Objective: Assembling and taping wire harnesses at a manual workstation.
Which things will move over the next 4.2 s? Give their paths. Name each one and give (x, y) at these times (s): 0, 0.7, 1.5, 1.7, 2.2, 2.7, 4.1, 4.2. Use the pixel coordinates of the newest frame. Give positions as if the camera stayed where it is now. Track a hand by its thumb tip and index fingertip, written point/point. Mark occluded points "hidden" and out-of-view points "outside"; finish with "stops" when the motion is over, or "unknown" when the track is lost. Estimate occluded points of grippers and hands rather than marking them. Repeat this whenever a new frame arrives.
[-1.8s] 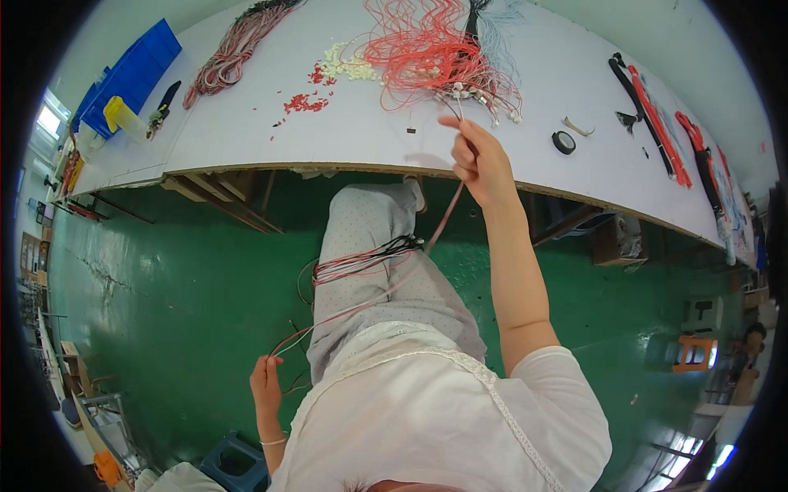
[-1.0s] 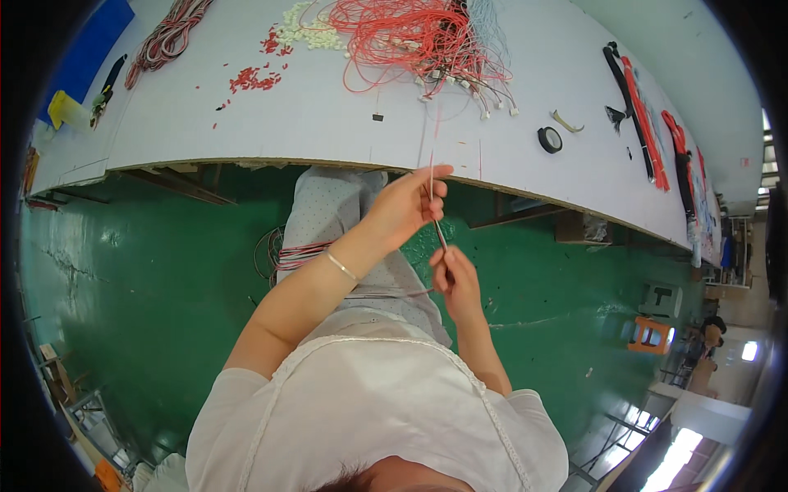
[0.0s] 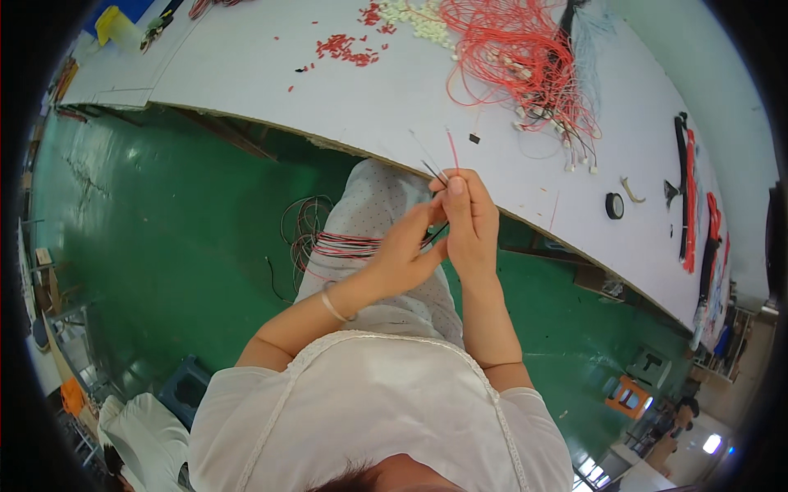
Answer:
red, black and white wire set: (441, 182) (419, 199) (415, 194) (421, 176) (483, 181) (515, 151) (499, 160) (495, 162)
white plastic connector: hidden hidden hidden hidden hidden (440, 87) (445, 142) (443, 144)
left hand: (442, 225)/(444, 199) (382, 181)/(390, 171) (395, 187)/(398, 188) (362, 152)/(368, 135) (414, 39)/(409, 36) (431, 86)/(436, 87) (429, 145)/(438, 137) (430, 143)/(440, 137)
right hand: (457, 177)/(434, 179) (430, 197)/(418, 208) (404, 209)/(414, 187) (427, 177)/(429, 176) (466, 162)/(466, 162) (485, 118)/(488, 120) (475, 162)/(483, 156) (473, 164)/(480, 158)

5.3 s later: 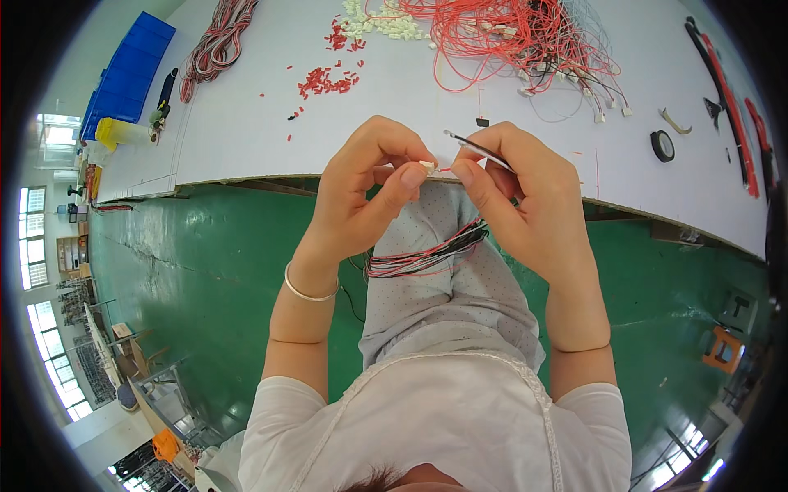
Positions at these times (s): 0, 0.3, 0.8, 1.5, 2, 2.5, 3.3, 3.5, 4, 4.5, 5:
red, black and white wire set: (492, 156) (490, 170) (486, 172) (445, 176) (440, 178) (439, 181) (422, 196) (423, 195) (426, 197) (421, 191) (412, 185)
white plastic connector: (427, 165) (426, 165) (424, 162) (402, 166) (406, 175) (412, 183) (403, 180) (405, 181) (411, 191) (402, 181) (391, 173)
left hand: (417, 167)/(423, 160) (416, 165)/(428, 157) (415, 167)/(427, 156) (386, 164)/(405, 160) (394, 176)/(409, 165) (404, 183)/(416, 177) (390, 178)/(404, 172) (392, 179)/(405, 171) (406, 190)/(411, 186) (392, 175)/(403, 175) (381, 170)/(391, 168)
right hand: (464, 167)/(476, 159) (455, 167)/(470, 162) (444, 168)/(454, 164) (462, 179)/(450, 196) (442, 192)/(451, 206) (439, 193)/(450, 203) (426, 211)/(417, 220) (425, 209)/(420, 221) (428, 206)/(431, 230) (422, 206)/(434, 218) (431, 194)/(437, 199)

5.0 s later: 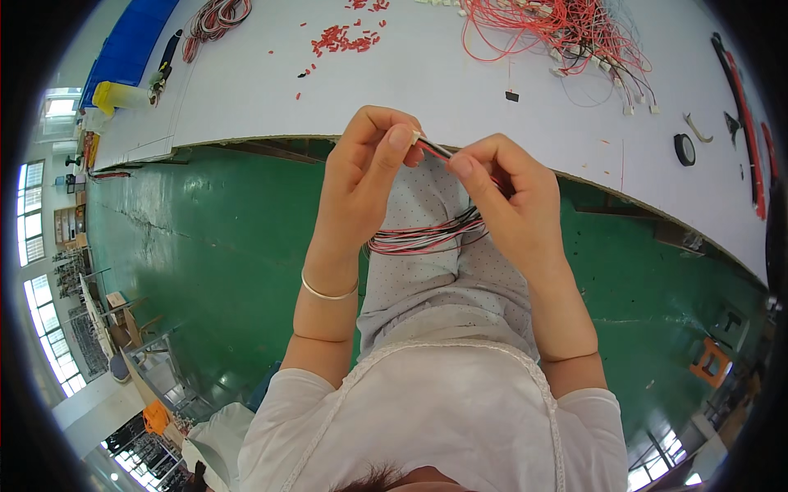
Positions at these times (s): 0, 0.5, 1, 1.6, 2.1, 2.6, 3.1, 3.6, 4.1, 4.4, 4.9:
red, black and white wire set: (438, 151) (456, 151) (351, 181) (335, 151) (351, 133) (367, 127) (371, 137) (369, 127) stops
white plastic connector: (416, 137) (434, 131) (347, 150) (350, 127) (364, 102) (386, 91) (395, 85) (393, 85) (396, 88) (401, 92) (403, 96)
small red locking clip: hidden hidden hidden (383, 43) (402, 72) (399, 96) (398, 95) (392, 93) (394, 95) (399, 99) (400, 102)
left hand: (406, 132)/(416, 131) (425, 149)/(436, 128) (344, 160)/(354, 152) (349, 139)/(348, 120) (361, 114)/(365, 103) (380, 106)/(381, 93) (388, 104)/(383, 83) (386, 105)/(385, 89) (388, 105)/(389, 93) (390, 105)/(395, 96) (389, 109)/(395, 103)
right hand: (458, 163)/(463, 170) (466, 166)/(463, 178) (430, 75)/(425, 66) (391, 44)/(390, 36) (404, 71)/(407, 65) (405, 95)/(405, 85) (403, 93)/(407, 87) (401, 96)/(407, 79) (404, 102)/(396, 79) (409, 103)/(397, 79) (411, 111)/(406, 87)

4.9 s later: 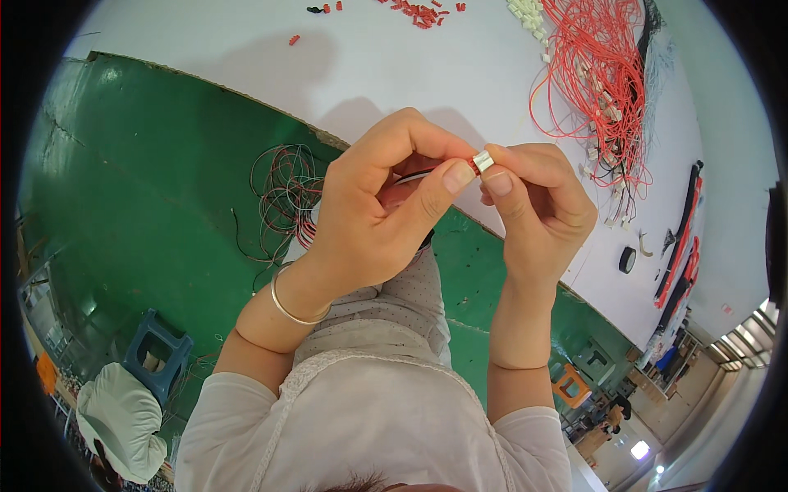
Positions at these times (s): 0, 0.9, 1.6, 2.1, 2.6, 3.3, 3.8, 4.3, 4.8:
red, black and white wire set: (412, 177) (410, 251) (416, 258) (417, 204) (429, 267) (469, 299) (512, 322) (512, 292) (466, 352)
white plastic connector: (483, 160) (471, 158) (480, 166) (477, 189) (478, 211) (402, 285) hidden hidden hidden
left hand: (463, 173)/(468, 163) (446, 157)/(455, 166) (450, 160)/(464, 178) (468, 200)/(468, 192) (461, 220)/(475, 206) (404, 297)/(411, 278) (451, 323)/(464, 319) (439, 303)/(436, 297) (430, 468)/(449, 443)
right hand: (473, 177)/(491, 149) (469, 175)/(487, 151) (477, 182)/(490, 169) (468, 204)/(489, 182) (466, 235)/(491, 200) (484, 301)/(476, 288) (550, 324)/(547, 313) (569, 289)/(567, 282) (452, 323)/(443, 299)

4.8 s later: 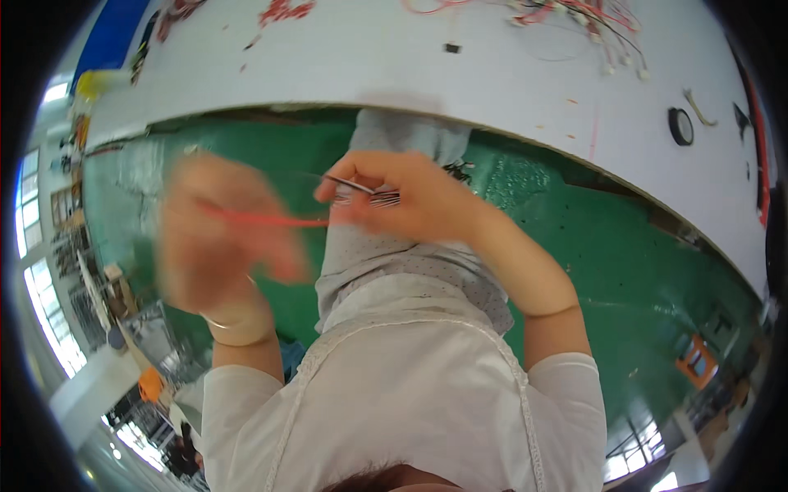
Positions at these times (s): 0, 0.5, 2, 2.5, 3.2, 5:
red, black and white wire set: (323, 212) (366, 199) (392, 179) (339, 209) (349, 229) (373, 218)
black tape roll: (681, 125) (681, 125) (670, 133) (356, 234) (375, 266) (384, 235)
left hand: (183, 245)/(181, 212) (100, 232)/(97, 222) (356, 190)/(368, 192) (322, 214)/(337, 208) (333, 241)/(334, 240) (355, 230)/(366, 223)
right hand: (354, 205)/(345, 186) (709, 253)/(704, 241) (660, 156)/(666, 145) (373, 246)/(364, 235) (359, 242)/(353, 227) (400, 244)/(393, 236)

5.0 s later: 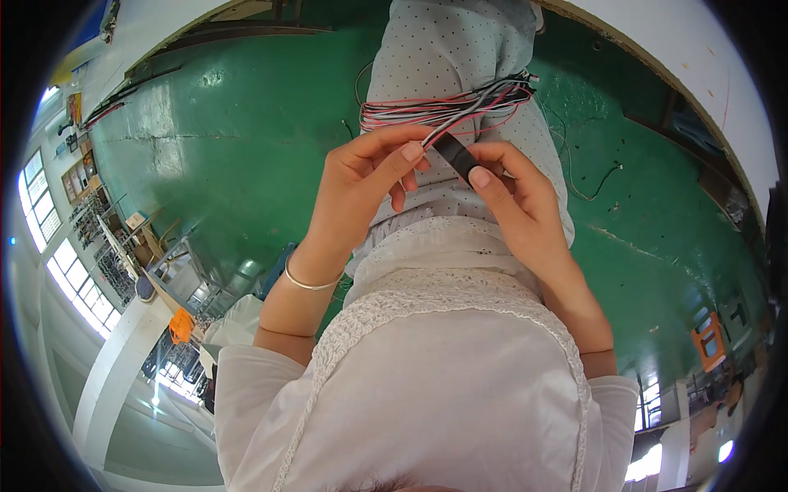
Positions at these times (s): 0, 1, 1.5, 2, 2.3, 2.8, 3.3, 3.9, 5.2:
red, black and white wire set: (438, 130) (437, 136) (445, 132) (441, 133) (439, 140) (449, 146) (437, 151) (452, 147) (487, 139)
black tape roll: (458, 157) (448, 152) (449, 154) (443, 155) (438, 127) (438, 117) (454, 163) (459, 124) (469, 136)
left hand: (413, 147)/(427, 137) (420, 152)/(427, 138) (432, 153)/(426, 139) (420, 146)/(414, 140) (426, 143)/(416, 137) (441, 150)/(434, 151) (434, 149)/(445, 141) (451, 163)/(446, 137) (455, 151)/(455, 139)
right hand: (477, 172)/(465, 158) (454, 158)/(450, 151) (450, 163)/(450, 151) (465, 129)/(466, 109) (440, 125)/(450, 140) (443, 125)/(445, 126) (478, 126)/(477, 145) (459, 124)/(455, 128) (471, 113)/(483, 130)

